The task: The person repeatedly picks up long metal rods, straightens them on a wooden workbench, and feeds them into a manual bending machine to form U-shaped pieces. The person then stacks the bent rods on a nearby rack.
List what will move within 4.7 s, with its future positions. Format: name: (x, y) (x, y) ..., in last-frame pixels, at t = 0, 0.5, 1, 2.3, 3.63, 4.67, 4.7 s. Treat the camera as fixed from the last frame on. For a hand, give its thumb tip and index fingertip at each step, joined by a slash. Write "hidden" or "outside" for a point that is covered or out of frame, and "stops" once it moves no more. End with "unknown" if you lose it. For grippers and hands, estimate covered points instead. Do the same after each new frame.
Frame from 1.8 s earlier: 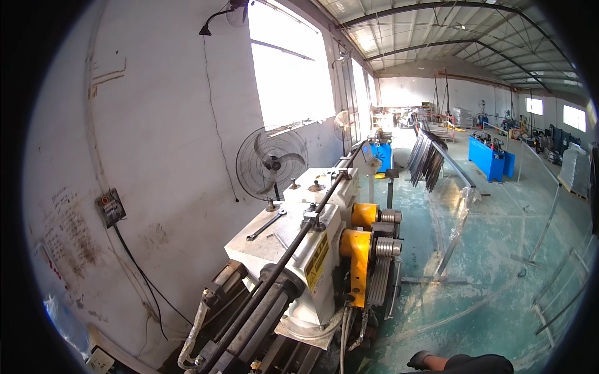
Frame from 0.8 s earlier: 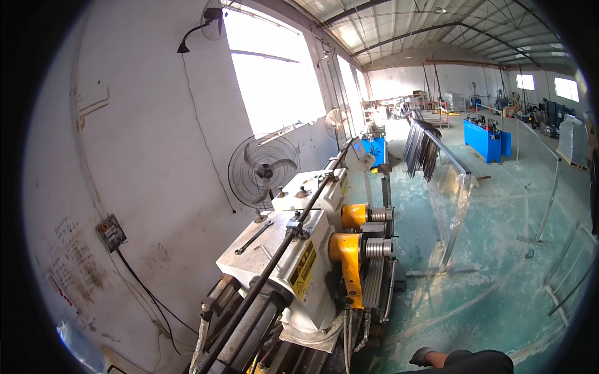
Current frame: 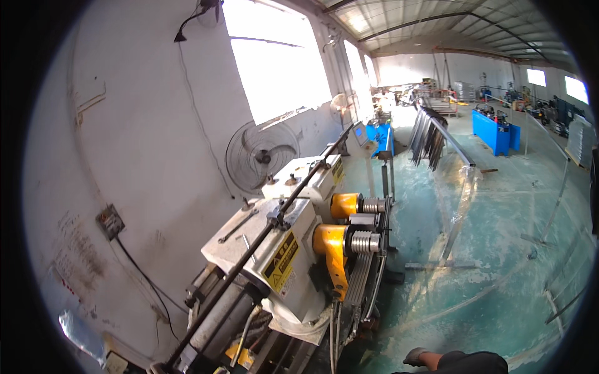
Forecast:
left hand: (162, 365)/(162, 364) outside outside unknown
right hand: (403, 364)/(412, 366) (409, 364)/(410, 360) (401, 362)/(402, 360) unknown

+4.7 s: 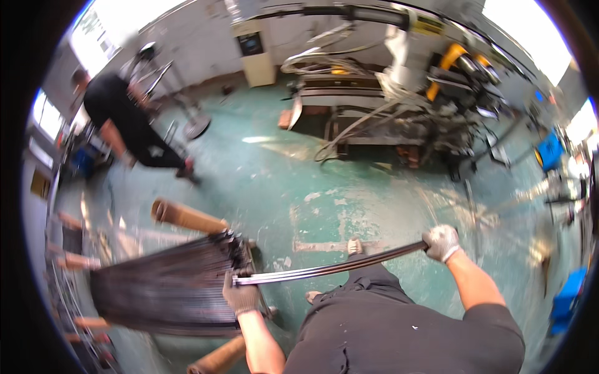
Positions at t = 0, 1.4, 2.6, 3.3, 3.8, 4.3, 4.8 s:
bundle of dark metal rods: (332, 267) (444, 93) (464, 84) (459, 91) (456, 60) (438, 48) (444, 49)
left hand: (227, 270)/(233, 274) (335, 52)/(341, 55) (356, 61)/(357, 62) (403, 65)/(408, 68) (346, 58)/(348, 59) (310, 55)/(311, 57) (304, 57)/(304, 62)
right hand: (428, 246)/(430, 243) (490, 98)/(487, 102) (481, 88)/(475, 87) (480, 96)/(478, 98) (466, 161)/(464, 165) (443, 150)/(441, 155) (435, 143)/(435, 149)

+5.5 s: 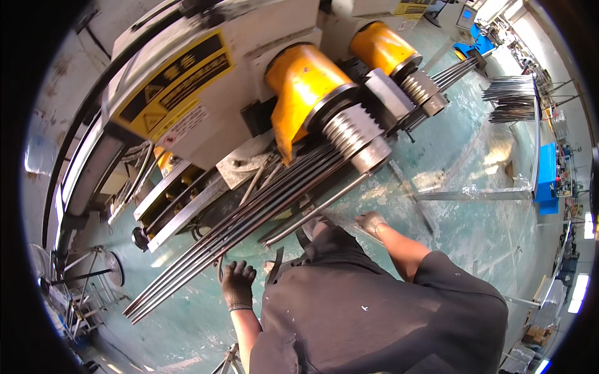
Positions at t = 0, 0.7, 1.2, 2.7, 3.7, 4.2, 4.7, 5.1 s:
bundle of dark metal rods: (374, 136) (374, 136) (385, 130) (404, 158) (404, 152) (401, 154) (411, 144) (428, 153)
left hand: (240, 269)/(240, 262) (219, 262)/(229, 260) (159, 266)/(163, 248) unknown
right hand: (355, 219)/(359, 222) (404, 223)/(405, 224) (444, 82)/(448, 74) unknown

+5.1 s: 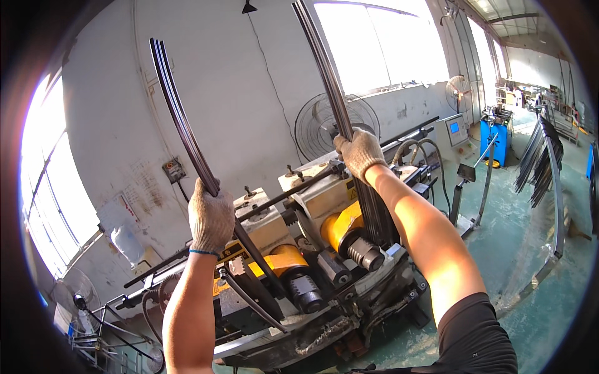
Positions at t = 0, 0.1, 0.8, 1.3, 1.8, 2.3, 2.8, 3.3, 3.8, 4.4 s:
bundle of dark metal rods: (337, 295) (340, 292) (337, 291) (343, 307) outside hidden hidden hidden hidden hidden
left hand: (223, 190)/(218, 185) (225, 186)/(220, 183) (220, 193)/(214, 200) (212, 219)/(204, 216) outside unknown
right hand: (338, 138)/(348, 142) (340, 135)/(346, 140) (362, 287)/(366, 277) (364, 289)/(365, 280) outside/(316, 373) unknown

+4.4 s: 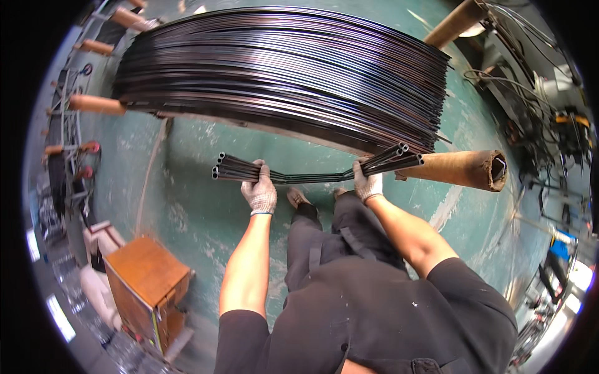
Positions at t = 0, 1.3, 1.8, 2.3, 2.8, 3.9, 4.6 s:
bundle of dark metal rods: (314, 178) (318, 161) (318, 161) (318, 161) hidden hidden hidden
single U-shaped metal rod: hidden (326, 154) (240, 181) (163, 279) (156, 267) (133, 289) (133, 282)
left hand: (264, 163)/(263, 160) (283, 145)/(281, 142) (220, 195)/(221, 195) (134, 286)/(136, 286) (145, 301)/(148, 300) (144, 305)/(143, 306) (143, 291)/(145, 293)
right hand: (354, 162)/(356, 160) (358, 167)/(362, 173) (320, 122)/(323, 129) (128, 216)/(134, 212) (128, 241)/(132, 237) (123, 286)/(123, 283) (122, 274)/(121, 274)

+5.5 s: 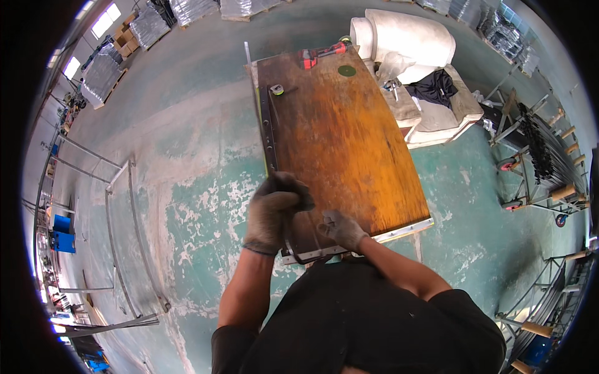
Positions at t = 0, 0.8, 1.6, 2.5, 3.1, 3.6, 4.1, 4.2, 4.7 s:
single U-shaped metal rod: (316, 254) (333, 247) (341, 246) (336, 241) (333, 246) (338, 244) (339, 253) (329, 268) outside
left hand: (293, 198)/(294, 181) (288, 235)/(287, 226) (316, 262)/(313, 256) (312, 248)/(313, 245) (317, 258)/(313, 250) (317, 259)/(312, 249) (310, 244)/(306, 242) (301, 245)/(297, 241) outside/(253, 371)
right hand: (318, 225)/(321, 219) (371, 207)/(372, 208) (371, 232)/(377, 225) (358, 235)/(360, 233) (351, 247)/(350, 243) (363, 223)/(368, 217) (352, 220)/(354, 213) (331, 243)/(331, 232) outside/(318, 372)

